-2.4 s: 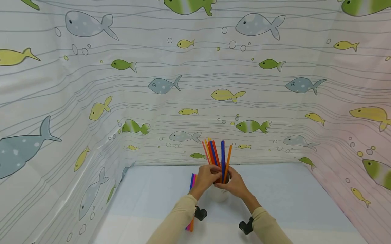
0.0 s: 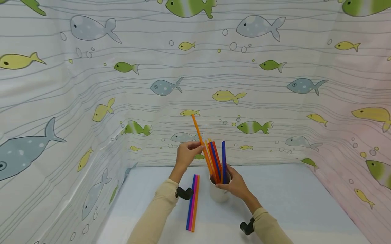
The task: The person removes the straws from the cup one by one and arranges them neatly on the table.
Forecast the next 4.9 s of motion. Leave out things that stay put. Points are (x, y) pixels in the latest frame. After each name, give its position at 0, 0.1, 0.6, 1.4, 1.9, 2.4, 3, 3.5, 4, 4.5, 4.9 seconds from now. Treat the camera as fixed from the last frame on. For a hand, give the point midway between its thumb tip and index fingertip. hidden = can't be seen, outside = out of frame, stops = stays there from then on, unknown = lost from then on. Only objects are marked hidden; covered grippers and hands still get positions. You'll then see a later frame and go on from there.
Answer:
orange straw: (202, 144) (198, 143) (187, 156) (183, 180) (185, 191) (187, 196) (186, 198) (188, 200) (191, 182) stops
left hand: (200, 146) (195, 144) (183, 156) (180, 178) (182, 189) (184, 195) (184, 196) (184, 197) (187, 193) (197, 175) (205, 170)

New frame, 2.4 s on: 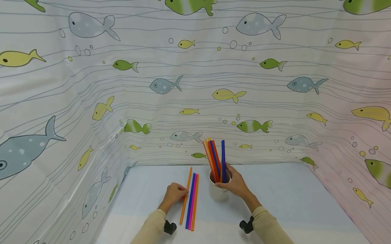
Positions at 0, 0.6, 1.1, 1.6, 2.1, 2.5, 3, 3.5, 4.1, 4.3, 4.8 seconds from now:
orange straw: (186, 195) (186, 197) (188, 199) (191, 181) stops
left hand: (184, 193) (184, 195) (184, 196) (186, 191) (196, 174) (204, 169) (211, 166) (213, 166) (216, 168) stops

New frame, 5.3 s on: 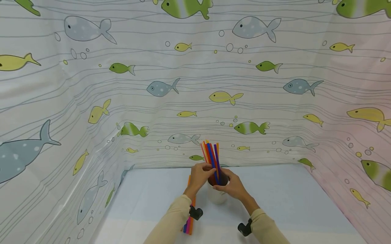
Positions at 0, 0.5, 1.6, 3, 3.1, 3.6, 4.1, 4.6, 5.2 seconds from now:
blue straw: (214, 165) (208, 162) (193, 153) (178, 185) (177, 187) (179, 194) (180, 199) (180, 200) (183, 203)
left hand: (211, 169) (205, 165) (189, 151) (174, 179) (174, 180) (176, 188) (177, 191) stops

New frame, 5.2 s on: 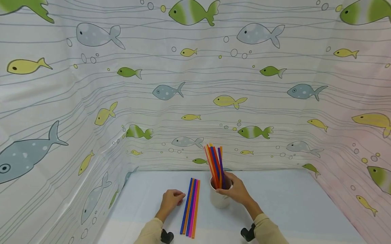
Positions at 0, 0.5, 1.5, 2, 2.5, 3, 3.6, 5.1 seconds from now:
blue straw: (186, 206) (186, 206) (187, 208) (186, 214) stops
left hand: (180, 196) (183, 203) (187, 194) (202, 181) (212, 176) stops

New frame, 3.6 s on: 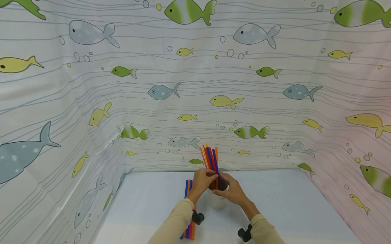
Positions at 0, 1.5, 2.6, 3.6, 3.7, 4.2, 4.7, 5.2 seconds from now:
purple straw: (217, 168) (214, 168) (209, 165) (194, 152) (192, 150) (183, 158) (178, 172) (176, 185)
left hand: (214, 175) (211, 176) (206, 167) (191, 152) (189, 151) (180, 157) (175, 168) (173, 180)

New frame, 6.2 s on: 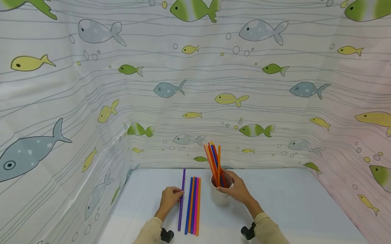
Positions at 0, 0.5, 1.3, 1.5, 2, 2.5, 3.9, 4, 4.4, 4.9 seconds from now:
purple straw: (182, 199) (184, 202) (187, 202) (185, 201) (186, 200) (187, 220) stops
left hand: (179, 193) (180, 195) (182, 197) (183, 197) (183, 198) (183, 197) (209, 173) (211, 173) (214, 173) (215, 173)

